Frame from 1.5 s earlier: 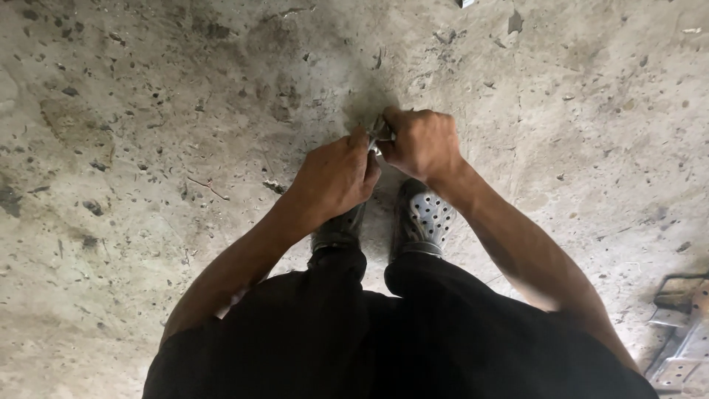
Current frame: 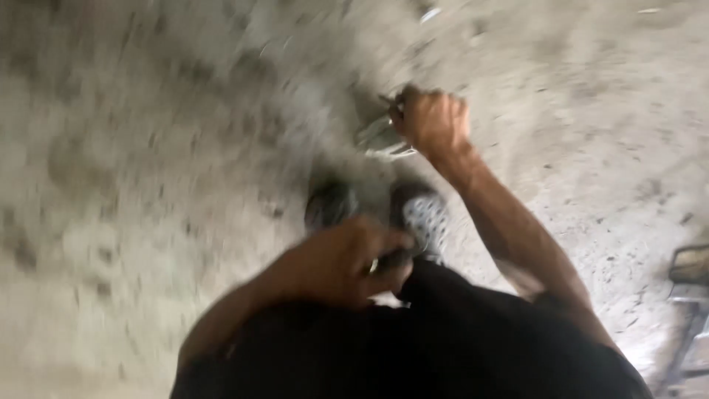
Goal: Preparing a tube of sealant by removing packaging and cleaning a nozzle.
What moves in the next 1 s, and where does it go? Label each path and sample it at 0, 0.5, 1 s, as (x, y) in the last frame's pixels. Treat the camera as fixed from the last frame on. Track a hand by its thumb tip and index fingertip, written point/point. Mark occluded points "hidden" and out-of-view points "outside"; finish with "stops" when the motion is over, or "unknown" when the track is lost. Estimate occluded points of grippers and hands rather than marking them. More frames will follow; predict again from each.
red and white sealant tube: (385, 263) (271, 164) outside
white cloth rag: (384, 140) (419, 113) (484, 106)
small dark metal tool: (397, 104) (467, 63) (564, 74)
left hand: (389, 241)/(382, 249) (276, 110)/(288, 150) outside
right hand: (394, 116)/(402, 119) (462, 71)/(491, 65) (549, 87)/(601, 67)

